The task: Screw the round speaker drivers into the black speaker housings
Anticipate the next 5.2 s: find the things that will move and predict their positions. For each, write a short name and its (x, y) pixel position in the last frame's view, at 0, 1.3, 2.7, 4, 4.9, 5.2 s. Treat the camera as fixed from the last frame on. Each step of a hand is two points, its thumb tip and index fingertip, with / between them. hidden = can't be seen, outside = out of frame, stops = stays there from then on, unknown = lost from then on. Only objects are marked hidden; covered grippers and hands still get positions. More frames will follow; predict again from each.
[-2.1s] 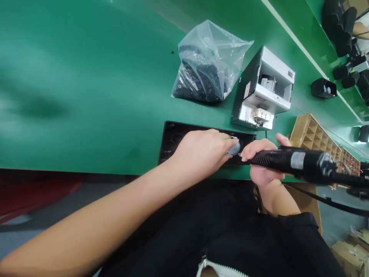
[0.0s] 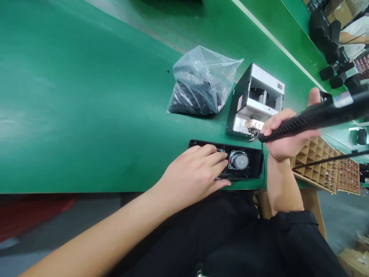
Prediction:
black electric screwdriver: (316, 117) hidden (304, 109) (284, 167) stops
black speaker housing with two drivers: (226, 159) (226, 157) (232, 158) stops
left hand: (227, 176)/(226, 164) (231, 178)/(223, 166) (223, 170)/(229, 149) stops

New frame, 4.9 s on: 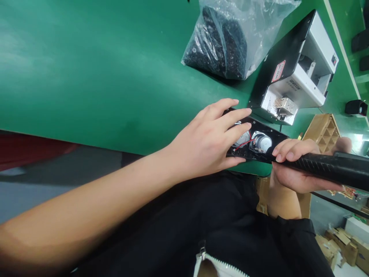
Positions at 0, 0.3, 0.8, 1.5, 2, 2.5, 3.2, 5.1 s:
black electric screwdriver: (329, 168) (326, 166) (325, 180) (316, 222) outside outside (350, 134) (346, 131)
black speaker housing with two drivers: (250, 138) (251, 139) (251, 138) (254, 141) (257, 144) (254, 144) (252, 143) (251, 143)
left hand: (241, 154)/(250, 129) (241, 155)/(251, 129) (240, 156)/(251, 130) (239, 153)/(250, 132) (246, 150)/(250, 137) (243, 143)/(242, 143) (246, 143)/(244, 142) (242, 143)/(240, 142)
right hand: (338, 197)/(349, 143) (340, 204)/(345, 142) (319, 200)/(333, 153) (274, 208)/(291, 184) outside (360, 106)/(346, 54) (319, 138)/(320, 99) (335, 157)/(324, 99)

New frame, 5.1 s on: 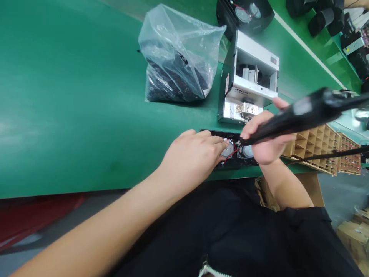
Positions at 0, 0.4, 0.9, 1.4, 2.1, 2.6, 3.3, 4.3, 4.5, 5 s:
black electric screwdriver: (291, 119) (320, 79) (313, 140) (298, 159) (294, 161) (290, 179) (284, 170) (294, 113) (283, 117) (282, 148)
left hand: (222, 152)/(222, 152) (220, 153)/(225, 147) (222, 153)/(224, 150) (223, 152)/(223, 151) (222, 153)/(223, 152) (222, 152)/(223, 152) (224, 154)/(227, 150) (227, 168)/(215, 124) (230, 172)/(216, 125) (221, 157)/(228, 157)
right hand: (287, 144)/(268, 95) (327, 95)/(294, 65) (368, 177)/(310, 111) (314, 187)/(290, 135) (311, 189)/(285, 137) (265, 203)/(270, 158) (292, 191)/(270, 139) (350, 125)/(316, 66) (364, 113)/(284, 58) outside/(310, 90)

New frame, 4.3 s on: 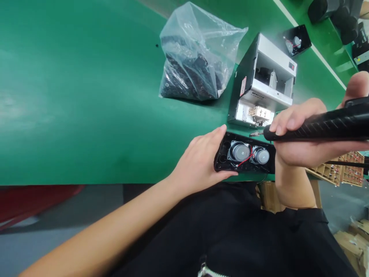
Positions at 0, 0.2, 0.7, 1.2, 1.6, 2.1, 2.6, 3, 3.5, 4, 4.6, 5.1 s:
black electric screwdriver: (323, 126) (312, 129) (310, 161) (314, 171) (312, 154) (299, 130) (298, 131) (288, 126) (330, 109) (318, 130) (294, 172) (290, 165)
black speaker housing with two drivers: (246, 153) (245, 155) (244, 154) (244, 154) (244, 154) (241, 153) (239, 152) (237, 152) (247, 155) (246, 154) (242, 153) (239, 151)
left hand: (232, 170)/(225, 125) (235, 175)/(227, 127) (230, 159)/(236, 160) (230, 169)/(235, 172) (236, 171)/(224, 123) (233, 178)/(227, 127) (232, 175)/(226, 127) (232, 170)/(226, 127) (230, 170)/(228, 129) (231, 171)/(229, 129) (233, 171)/(231, 129) (237, 171)/(231, 127)
right hand: outside/(359, 82) outside/(320, 70) outside/(359, 109) outside/(363, 133) (368, 181)/(321, 120) (304, 156)/(267, 112) (273, 163)/(244, 117) (281, 160)/(249, 116) (355, 107)/(310, 64) unknown

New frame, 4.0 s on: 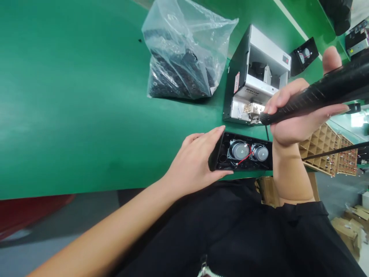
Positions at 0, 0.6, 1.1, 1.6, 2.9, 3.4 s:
black electric screwdriver: (314, 126) (293, 169) (288, 162) (283, 163) hidden (345, 183)
black speaker housing with two drivers: (243, 152) (240, 151) (236, 149) (235, 150) (237, 147) (234, 164)
left hand: (229, 169)/(225, 127) (232, 169)/(227, 128) (235, 169)/(227, 126) (236, 169)/(228, 126) (235, 167)/(230, 126) (209, 175)/(212, 130)

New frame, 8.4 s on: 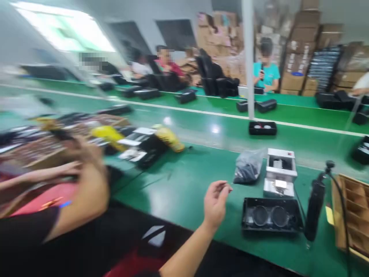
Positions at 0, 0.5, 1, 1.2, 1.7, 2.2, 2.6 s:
round speaker driver with wires: hidden hidden (244, 223) (246, 222) (252, 211) (260, 215) (262, 214)
round speaker driver with wires: hidden hidden (259, 231) (261, 231) (319, 231) (336, 264) (338, 251)

